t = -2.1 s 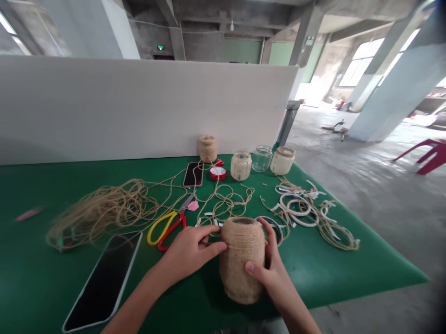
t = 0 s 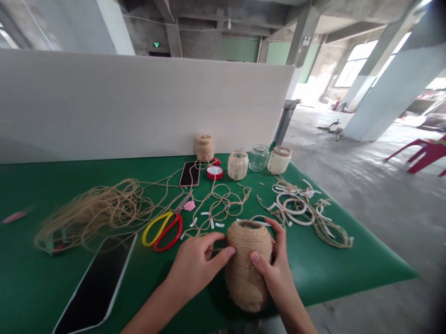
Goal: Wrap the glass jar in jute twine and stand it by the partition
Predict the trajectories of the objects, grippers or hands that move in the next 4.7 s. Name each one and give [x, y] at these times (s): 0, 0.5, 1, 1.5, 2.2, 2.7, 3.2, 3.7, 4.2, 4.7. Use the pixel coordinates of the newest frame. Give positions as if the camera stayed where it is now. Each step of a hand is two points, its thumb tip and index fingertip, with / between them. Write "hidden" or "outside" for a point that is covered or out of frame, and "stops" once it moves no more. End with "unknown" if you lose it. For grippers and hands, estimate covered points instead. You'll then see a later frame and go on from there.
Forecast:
large twine-wrapped glass jar: [249, 264] [251, 267] [241, 255] [237, 258] stops
jute twine strand: [223, 249] [225, 249] [220, 241] [216, 240] [219, 249] [216, 241] [216, 242] [219, 242] [216, 239] [215, 239]
left hand: [232, 248]/[228, 244] [235, 249]/[233, 244] [225, 241]/[222, 226] [221, 239]/[218, 224] [229, 247]/[220, 241] [220, 242]/[217, 227] [221, 241]/[219, 233] [213, 243]/[207, 248] [215, 239]/[211, 248] [208, 241]/[205, 252]
right hand: [252, 250]/[268, 220] [260, 261]/[280, 220] [245, 254]/[266, 216] [246, 258]/[257, 217] [235, 269]/[267, 222] [245, 261]/[259, 221] [246, 260]/[254, 222] [247, 255]/[254, 222] [248, 257]/[255, 223] [243, 258]/[255, 224]

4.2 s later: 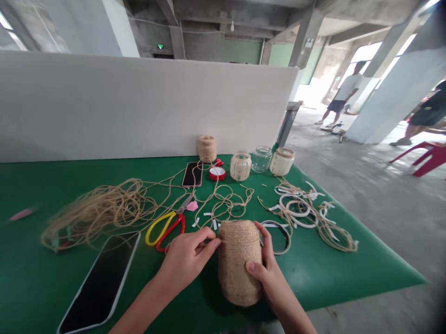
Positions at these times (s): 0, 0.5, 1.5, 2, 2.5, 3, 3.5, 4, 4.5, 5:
large twine-wrapped glass jar: [240, 263] [238, 263] [238, 263] [238, 262] [241, 264] [238, 274] [242, 266] [241, 250] [241, 248] [238, 251]
jute twine strand: [219, 240] [218, 240] [215, 242] [217, 239] [218, 240] [215, 252] [221, 247] [220, 243] stops
left hand: [218, 240]/[214, 249] [211, 242]/[208, 253] [209, 242]/[206, 250] [215, 240]/[210, 250] [218, 238]/[219, 226] [223, 253]/[225, 250] [230, 244]/[219, 253] [231, 242]/[223, 227] [226, 237]/[221, 222] [225, 241]/[224, 221]
right hand: [251, 258]/[257, 225] [246, 260]/[257, 225] [245, 258]/[258, 226] [247, 259]/[258, 226] [252, 262]/[257, 225] [254, 270]/[252, 226] [244, 280]/[270, 227] [244, 258]/[266, 216] [246, 256]/[266, 217] [246, 261]/[262, 219]

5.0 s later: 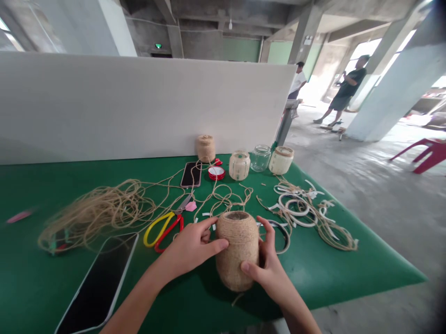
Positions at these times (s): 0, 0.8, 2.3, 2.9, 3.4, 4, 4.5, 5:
large twine-wrapped glass jar: [237, 250] [240, 252] [242, 254] [241, 254] [244, 253] [241, 262] [244, 268] [242, 263]
jute twine strand: [218, 240] [220, 245] [220, 240] [221, 247] [220, 241] [219, 244] [222, 256] [216, 252]
left hand: [224, 241]/[223, 221] [232, 243]/[224, 228] [231, 242]/[232, 223] [235, 244]/[223, 232] [228, 240]/[223, 223] [227, 245]/[226, 230] [237, 254]/[228, 239] [229, 250]/[220, 229]
right hand: [245, 261]/[261, 218] [233, 260]/[263, 216] [248, 258]/[258, 216] [236, 260]/[268, 223] [245, 249]/[269, 220] [254, 252]/[259, 221] [241, 273]/[271, 225] [246, 260]/[268, 219]

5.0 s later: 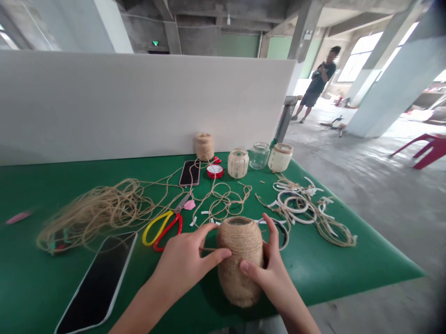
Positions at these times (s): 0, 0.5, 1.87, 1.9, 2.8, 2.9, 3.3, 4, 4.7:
large twine-wrapped glass jar: [240, 261] [238, 264] [239, 259] [239, 259] [236, 263] [233, 263] [228, 256] [236, 249] [238, 248]
jute twine strand: [215, 250] [215, 249] [216, 242] [216, 242] [214, 244] [212, 245] [213, 247] [212, 244] [216, 232]
left hand: [227, 248]/[218, 227] [228, 252]/[228, 235] [222, 241]/[220, 226] [222, 241]/[220, 225] [227, 249]/[236, 229] [226, 248]/[231, 229] [227, 247]/[223, 229] [219, 245]/[217, 221] [220, 233]/[216, 223]
right hand: [244, 258]/[266, 217] [249, 263]/[258, 218] [246, 259]/[267, 222] [246, 259]/[267, 222] [253, 270]/[260, 221] [251, 269]/[254, 220] [229, 274]/[259, 226] [233, 255]/[265, 215] [238, 251]/[264, 215]

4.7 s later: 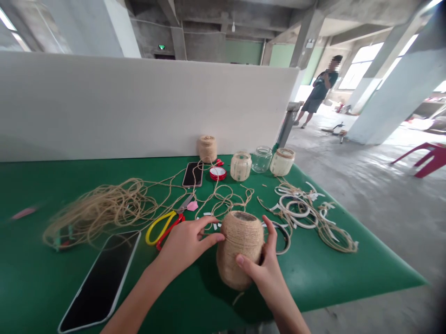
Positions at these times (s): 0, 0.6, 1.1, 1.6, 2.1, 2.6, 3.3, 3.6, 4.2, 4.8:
large twine-wrapped glass jar: [240, 250] [241, 252] [240, 259] [239, 262] [237, 261] [238, 259] [241, 254] [242, 256] [245, 267] [234, 258]
left hand: [222, 235]/[218, 224] [224, 233]/[220, 228] [227, 239]/[228, 233] [224, 246]/[225, 239] [226, 244]/[229, 236] [224, 239]/[225, 243] [222, 238]/[220, 233] [220, 233]/[220, 227] [232, 244]/[241, 231] [227, 240]/[220, 234]
right hand: [240, 253]/[265, 218] [245, 255]/[264, 220] [254, 266]/[260, 218] [255, 260]/[264, 224] [252, 258]/[243, 235] [245, 268]/[277, 227] [246, 260]/[265, 222] [252, 259]/[262, 223] [270, 277]/[258, 226] [261, 259]/[275, 233]

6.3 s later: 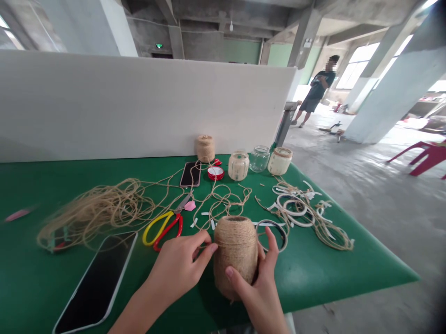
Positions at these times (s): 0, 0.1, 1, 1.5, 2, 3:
large twine-wrapped glass jar: [236, 258] [236, 258] [236, 264] [229, 264] [237, 262] [249, 260]
jute twine strand: [215, 245] [215, 244] [213, 246] [209, 245] [221, 258] [218, 240]
left hand: [215, 245]/[207, 253] [215, 243]/[211, 247] [223, 250]/[228, 225] [216, 247]/[218, 232] [235, 255]/[228, 235] [212, 234]/[214, 241]
right hand: [232, 264]/[268, 230] [233, 263]/[268, 230] [253, 265]/[253, 227] [241, 257]/[252, 226] [232, 278]/[266, 228] [253, 259]/[277, 228]

